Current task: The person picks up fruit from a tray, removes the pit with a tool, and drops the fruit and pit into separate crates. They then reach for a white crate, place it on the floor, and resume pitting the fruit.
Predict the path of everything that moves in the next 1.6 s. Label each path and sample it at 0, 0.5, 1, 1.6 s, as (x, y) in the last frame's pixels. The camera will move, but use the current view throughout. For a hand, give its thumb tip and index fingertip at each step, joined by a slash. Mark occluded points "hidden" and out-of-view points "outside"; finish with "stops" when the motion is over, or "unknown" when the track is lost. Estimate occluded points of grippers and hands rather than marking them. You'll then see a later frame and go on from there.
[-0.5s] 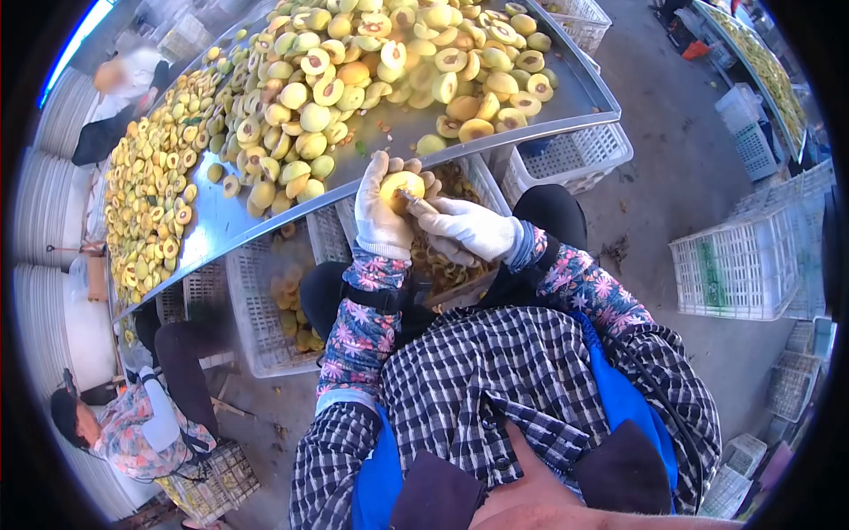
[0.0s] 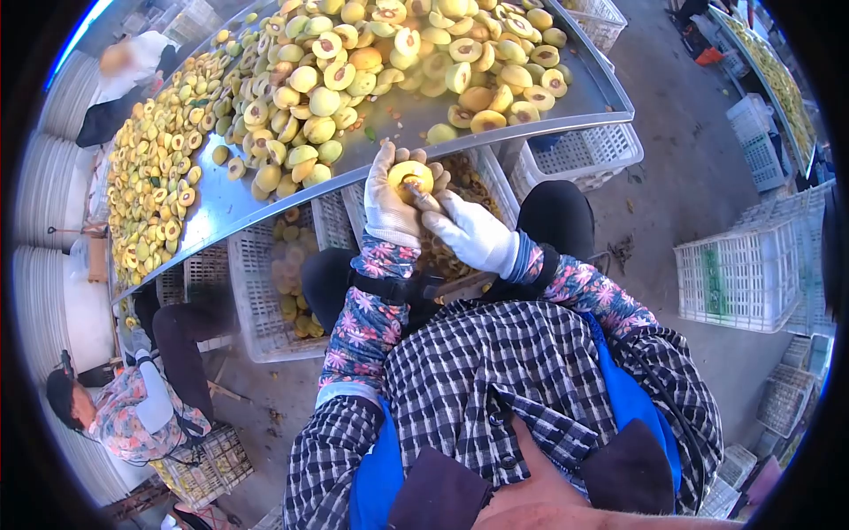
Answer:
yellow peach half: (410, 179) (388, 184) hidden hidden
metal pitting tool: (424, 199) (437, 226) (458, 228) (468, 211)
yellow-green peach half: (442, 134) (442, 134) (442, 134) (387, 117)
peach pit: (411, 183) (419, 217) hidden hidden
left hand: (384, 146)/(398, 157) (353, 156)/(372, 159) (378, 144)/(363, 133) (369, 101)/(394, 97)
right hand: (428, 220)/(429, 201) (440, 245)/(452, 230) (484, 253)/(455, 223) (479, 236)/(474, 206)

